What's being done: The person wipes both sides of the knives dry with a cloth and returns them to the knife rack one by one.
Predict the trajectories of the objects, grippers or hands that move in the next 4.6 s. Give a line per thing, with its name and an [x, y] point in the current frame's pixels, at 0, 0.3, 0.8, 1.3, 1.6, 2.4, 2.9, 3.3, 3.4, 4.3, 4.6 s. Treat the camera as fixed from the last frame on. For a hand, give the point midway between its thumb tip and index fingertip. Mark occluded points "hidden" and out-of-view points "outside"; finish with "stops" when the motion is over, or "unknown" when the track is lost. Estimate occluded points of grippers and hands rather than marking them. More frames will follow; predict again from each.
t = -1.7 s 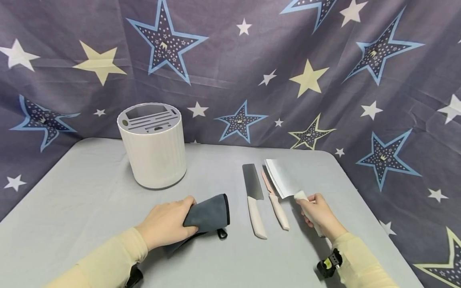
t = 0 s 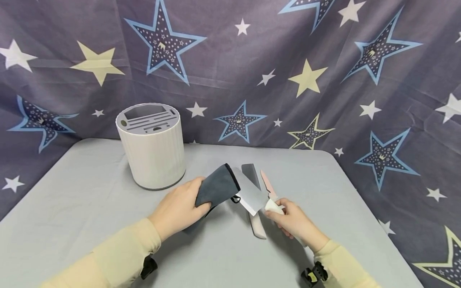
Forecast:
dark gray folded cloth: [215, 191] [222, 189] [231, 190] [238, 194] [238, 199] [235, 201] [233, 200] [229, 198] [228, 198] [221, 194] [219, 193]
wide cleaver with white handle: [254, 199] [248, 202] [243, 206] [238, 205] [237, 205] [235, 207] [235, 208] [235, 211] [235, 211] [234, 215] [235, 216]
left hand: [203, 191] [210, 187] [220, 190] [226, 194] [227, 196] [222, 200] [220, 198] [216, 197] [216, 197] [208, 193] [205, 191]
right hand: [261, 211] [255, 212] [247, 215] [245, 215] [243, 216] [240, 219] [241, 221] [242, 222] [242, 222] stops

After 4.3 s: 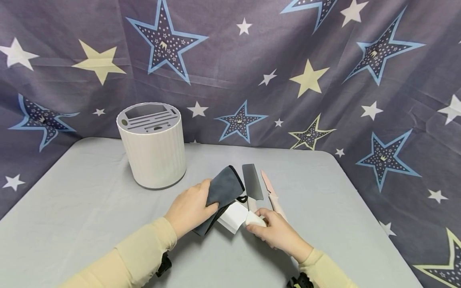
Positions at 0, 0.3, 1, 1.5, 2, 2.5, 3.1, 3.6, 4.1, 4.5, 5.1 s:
dark gray folded cloth: [221, 194] [219, 193] [211, 189] [206, 187] [201, 185] [198, 184] [197, 183] [201, 185] [205, 188] [208, 190] [212, 193]
left hand: [208, 193] [206, 191] [199, 188] [193, 187] [187, 185] [184, 183] [183, 183] [188, 186] [192, 189] [196, 191] [199, 194]

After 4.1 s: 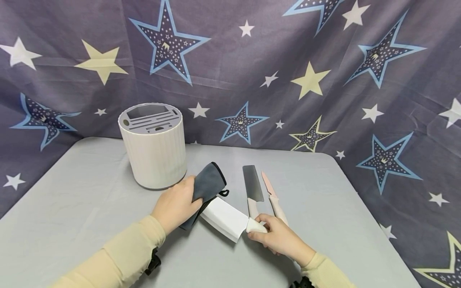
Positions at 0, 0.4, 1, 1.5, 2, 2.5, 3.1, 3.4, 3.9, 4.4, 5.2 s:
dark gray folded cloth: [205, 189] [209, 191] [212, 194] [216, 198] [219, 200] [222, 202] [226, 205] [227, 206] [229, 207] [231, 209] [235, 211]
left hand: [193, 190] [196, 192] [199, 195] [203, 200] [206, 202] [209, 204] [212, 205] [213, 206] [216, 208] [218, 208] [222, 210]

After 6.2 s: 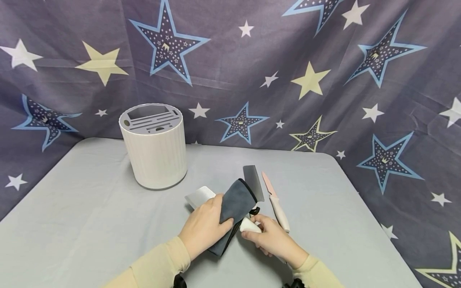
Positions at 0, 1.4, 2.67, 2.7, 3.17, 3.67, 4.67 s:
dark gray folded cloth: [235, 210] [227, 205] [219, 200] [219, 200] [216, 199] [212, 197] [209, 195]
left hand: [222, 208] [215, 204] [207, 200] [207, 200] [204, 198] [201, 197] [197, 196]

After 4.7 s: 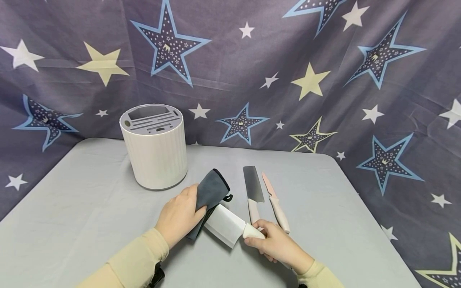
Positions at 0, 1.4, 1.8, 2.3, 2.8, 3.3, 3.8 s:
dark gray folded cloth: [209, 196] [203, 194] [200, 193] [196, 191] [190, 188] [186, 189] [191, 197]
wide cleaver with white handle: [231, 227] [231, 229] [232, 229] [234, 228] [237, 225] [237, 219] [236, 216]
left hand: [197, 196] [191, 194] [188, 193] [184, 190] [178, 186] [174, 185] [183, 189]

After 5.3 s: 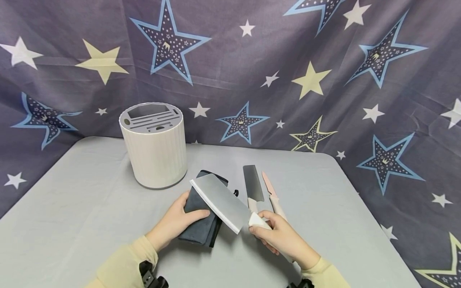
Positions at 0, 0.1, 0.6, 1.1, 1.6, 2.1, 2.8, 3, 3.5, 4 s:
dark gray folded cloth: [202, 209] [203, 210] [206, 213] [209, 216] [211, 218] [213, 220] [216, 222] [216, 223] [218, 225] [219, 227]
wide cleaver with white handle: [233, 211] [233, 211] [233, 210] [232, 209] [230, 207] [228, 204] [227, 202] stops
left hand: [200, 201] [201, 201] [204, 204] [206, 206] [208, 207] [211, 209] [215, 212] [215, 214] stops
right hand: [245, 228] [245, 227] [244, 227] [242, 225] [240, 222] [238, 220] [235, 216] stops

